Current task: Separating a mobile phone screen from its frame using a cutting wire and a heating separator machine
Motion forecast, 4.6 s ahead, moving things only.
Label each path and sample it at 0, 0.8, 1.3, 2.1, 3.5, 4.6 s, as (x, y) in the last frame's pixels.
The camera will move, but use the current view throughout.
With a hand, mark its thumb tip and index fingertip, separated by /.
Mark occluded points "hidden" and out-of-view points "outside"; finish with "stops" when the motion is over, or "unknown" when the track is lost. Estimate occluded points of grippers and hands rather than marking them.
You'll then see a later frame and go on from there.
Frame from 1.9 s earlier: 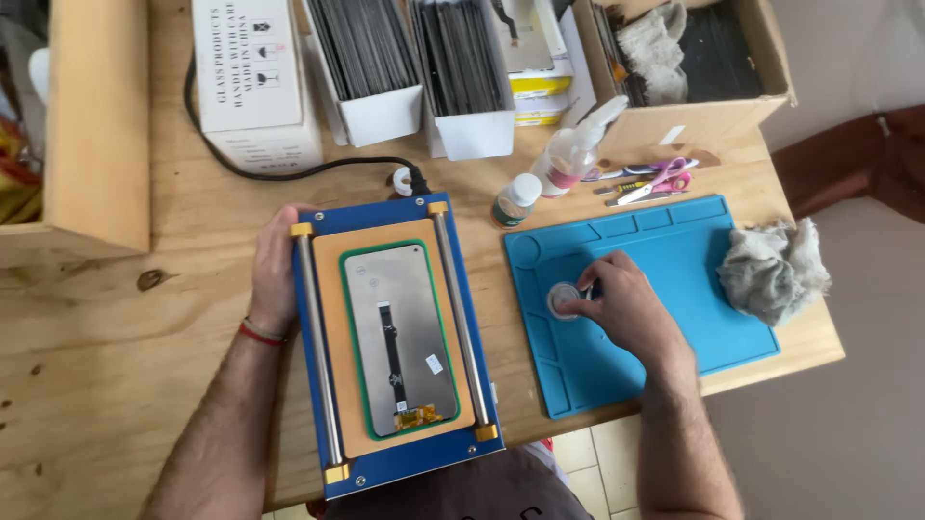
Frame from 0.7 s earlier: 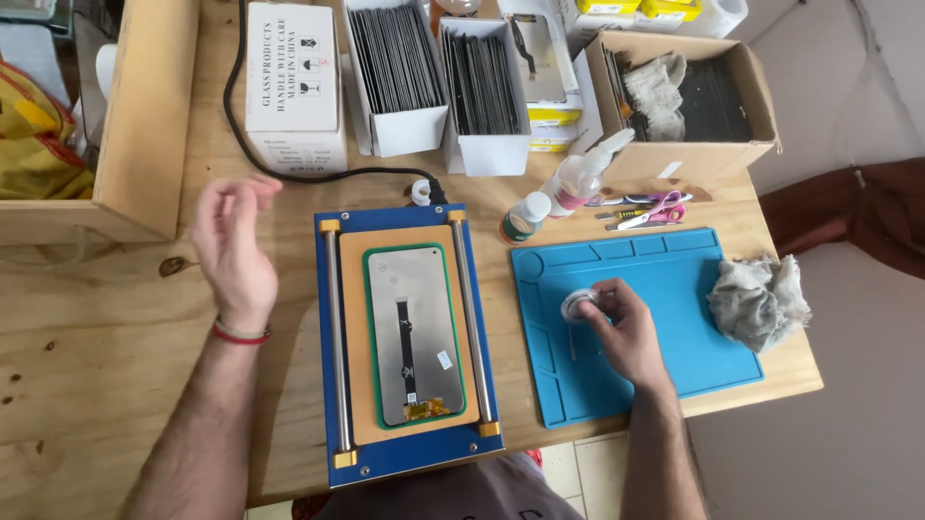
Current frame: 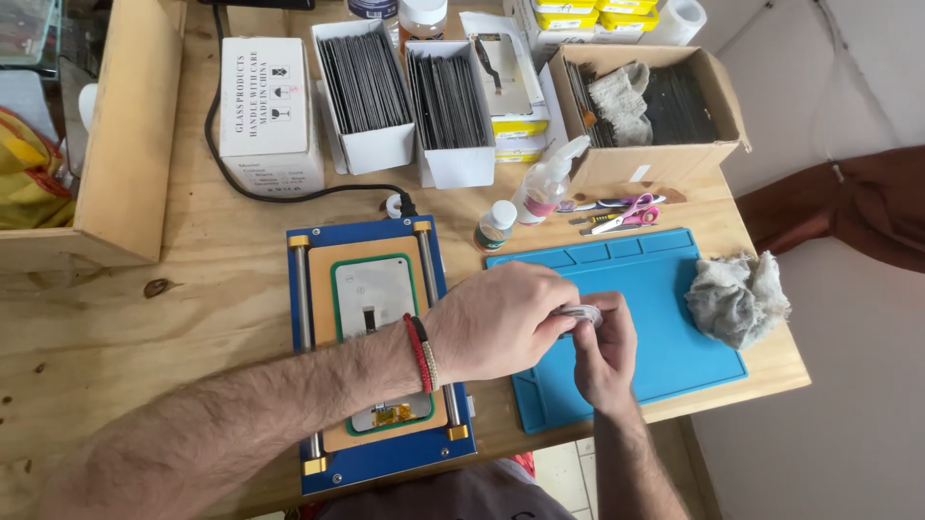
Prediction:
clear plastic spool of cutting wire: (578, 313) (340, 279) (237, 257) (258, 290) (257, 299) (257, 300)
small metal rod wire handle: hidden hidden hidden (522, 287) (523, 299) (544, 320)
left hand: (570, 314)/(548, 324) (352, 289)/(323, 224) (241, 259)/(235, 263) (307, 275)/(297, 285) (307, 286)/(290, 301) (301, 285)/(277, 307)
right hand: (586, 326)/(577, 317) (407, 209)/(413, 226) (486, 205)/(481, 220) (507, 265)/(509, 270) (498, 277)/(505, 285) (519, 302)/(522, 300)

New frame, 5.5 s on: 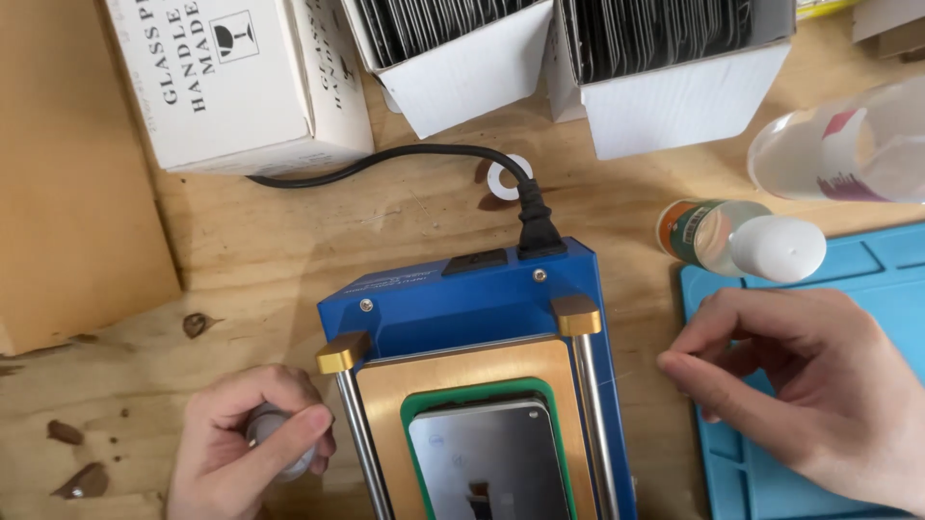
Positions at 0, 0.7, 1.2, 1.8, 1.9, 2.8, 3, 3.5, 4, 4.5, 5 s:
clear plastic spool of cutting wire: (279, 441) (307, 448) (301, 446) (293, 447) (295, 447) (298, 454) (292, 456) (295, 453) (311, 442) (302, 434) (329, 442)
small metal rod wire handle: hidden hidden hidden hidden hidden hidden hidden (699, 453) (706, 455) (719, 446) (709, 416)
left hand: (327, 414)/(311, 441) (327, 417)/(319, 438) (322, 412)/(314, 436) (312, 415)/(307, 438) (317, 414)/(307, 440) (323, 419)/(312, 443) (313, 426)/(307, 447) (315, 418)/(305, 442) (338, 414)/(324, 433) (344, 436)/(336, 427) (361, 417)/(369, 437)
right hand: (665, 364)/(677, 383) (645, 372)/(670, 390) (633, 374)/(654, 394) (621, 383)/(643, 408) (630, 384)/(652, 409) (633, 382)/(650, 400) (616, 384)/(633, 407) (628, 396)/(646, 422) (651, 402)/(666, 429) (669, 394)/(677, 411) (698, 374)/(704, 380)

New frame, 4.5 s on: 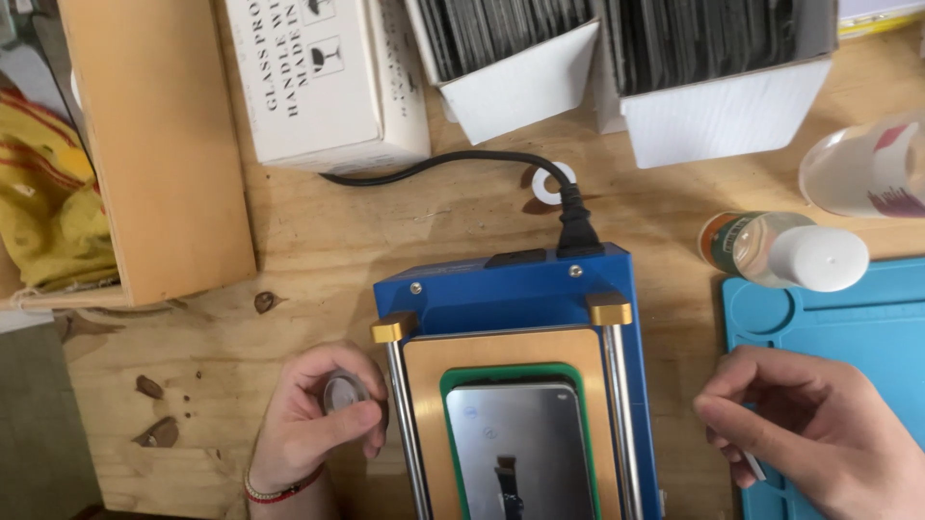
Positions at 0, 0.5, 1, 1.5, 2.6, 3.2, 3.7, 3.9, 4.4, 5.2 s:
clear plastic spool of cutting wire: (345, 399) (368, 410) (368, 425) (363, 435) (376, 423) (371, 420) (364, 425) (369, 430) (370, 435) (378, 443)
small metal rod wire handle: (753, 464) (740, 426) (718, 425) (693, 424) (703, 439) (729, 457) (744, 469) (747, 472) (753, 479) (765, 456)
left hand: (381, 405)/(375, 397) (398, 389)/(403, 411) (393, 392)/(402, 427) (385, 403)/(395, 435) (389, 382)/(395, 403) (392, 407)/(394, 390) (375, 398)/(389, 407) (388, 410)/(399, 408) (387, 408)/(395, 423) (392, 406)/(403, 429)
right hand: (702, 406)/(710, 424) (730, 383)/(738, 391) (751, 372)/(736, 356) (686, 375)/(673, 357) (681, 397)/(685, 412) (703, 413)/(711, 430) (716, 424)/(723, 440) (721, 427)/(723, 441) (729, 432)/(731, 448) (755, 398)/(758, 415)

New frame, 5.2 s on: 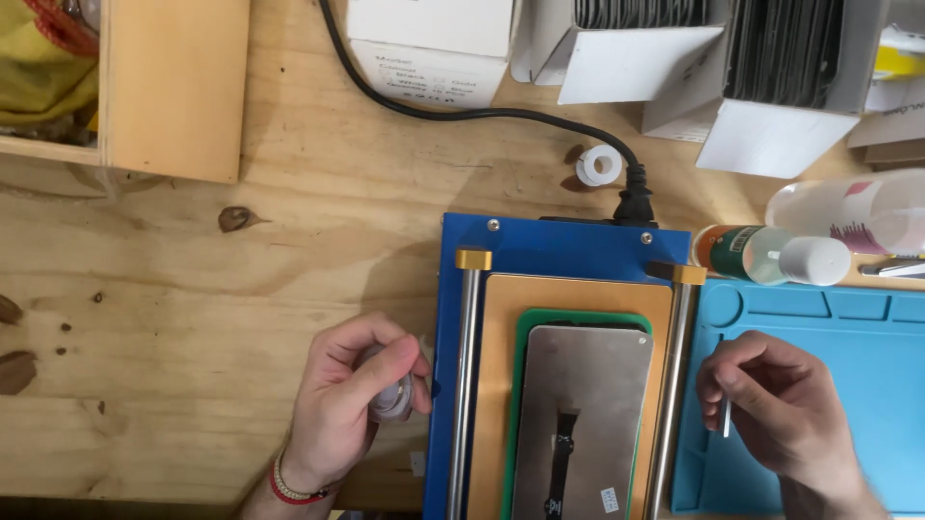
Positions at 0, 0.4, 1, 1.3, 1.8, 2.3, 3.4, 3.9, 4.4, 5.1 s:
clear plastic spool of cutting wire: (387, 383) (369, 394) (353, 409) (347, 413) (309, 406) (346, 449) (337, 432) (337, 376) (341, 379) (362, 386)
small metal rod wire handle: (726, 416) (723, 404) (719, 397) (714, 395) (710, 392) (714, 392) (707, 393) (699, 399) (706, 408) (714, 425)
left hand: (413, 343)/(415, 371) (400, 358)/(401, 387) (382, 371)/(384, 401) (376, 375)/(380, 403) (332, 365)/(346, 400) (369, 406)/(376, 441) (354, 396)/(364, 417) (329, 367)/(335, 340) (330, 361)/(323, 351) (358, 360)/(372, 343)
right hand: (724, 369)/(721, 384) (725, 356)/(719, 371) (719, 346)/(714, 356) (715, 343)/(709, 356) (709, 342)/(702, 352) (714, 342)/(707, 352) (701, 347)/(695, 356) (685, 357)/(683, 368) (687, 368)/(685, 376) (693, 384)/(696, 397)

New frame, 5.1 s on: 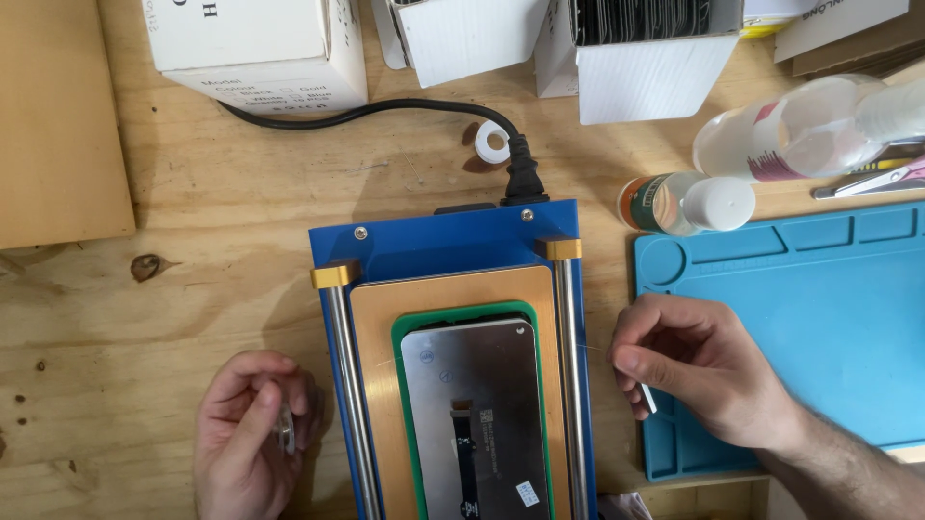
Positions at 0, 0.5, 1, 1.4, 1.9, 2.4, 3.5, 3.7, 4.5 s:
clear plastic spool of cutting wire: (280, 415) (300, 411) (304, 404) (291, 422) (290, 420) (297, 421) (288, 452) (286, 455) (274, 473)
small metal rod wire handle: (647, 397) (654, 404) (657, 409) (662, 412) (665, 416) (681, 395) (677, 368) (671, 367) (653, 371)
left hand: (271, 390)/(289, 369) (308, 400)/(292, 342) (307, 418)/(301, 369) (297, 392)/(314, 382) (290, 382)/(312, 400) (304, 386)/(323, 399) (304, 412)/(326, 431) (302, 416)/(319, 433) (284, 430)/(303, 446)
right hand: (622, 357)/(630, 369) (630, 363)/(638, 376) (636, 370)/(639, 382) (644, 374)/(646, 385) (647, 379)/(651, 390) (665, 356)/(664, 368) (664, 321)/(662, 335) (659, 320)/(653, 330) (642, 330)/(637, 335)

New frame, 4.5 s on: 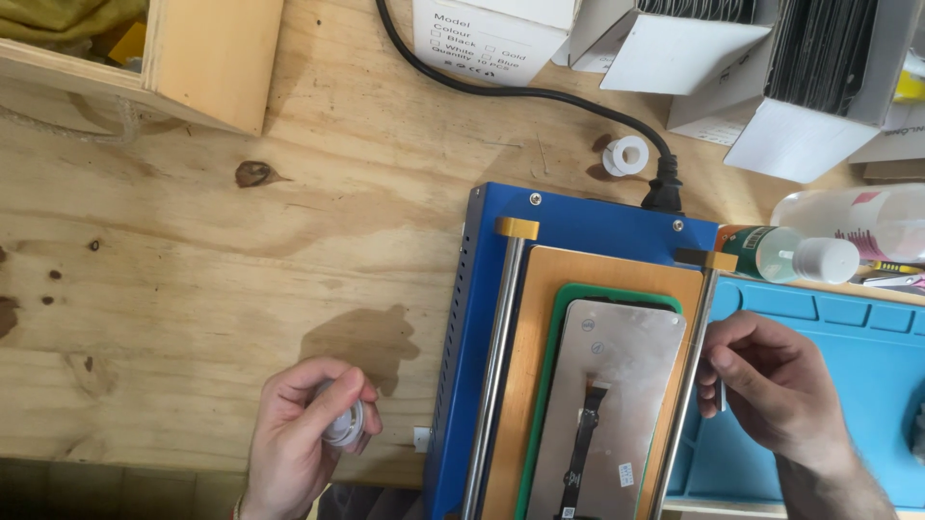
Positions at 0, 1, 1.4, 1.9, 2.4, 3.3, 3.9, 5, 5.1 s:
clear plastic spool of cutting wire: (338, 416) (356, 364) (356, 363) (339, 336) (346, 324) (388, 333) (367, 344) (327, 351) (339, 345)
small metal rod wire handle: (721, 393) (721, 405) (721, 408) (735, 401) (746, 401) (759, 395) (765, 394) (741, 395) (736, 396)
left hand: (356, 375)/(368, 396) (343, 342)/(355, 330) (352, 342)/(357, 333) (365, 317)/(350, 315) (385, 302)/(370, 311) (424, 314)/(424, 337) (414, 324)/(402, 352) (357, 327)/(360, 341) (358, 317)/(373, 329)
right hand: (719, 355)/(709, 358) (715, 364)/(711, 385) (703, 364)/(711, 383) (720, 365)/(718, 383) (732, 365)/(734, 383) (750, 361)/(738, 373) (761, 357)/(751, 369) (730, 362)/(724, 370) (727, 367)/(717, 368)

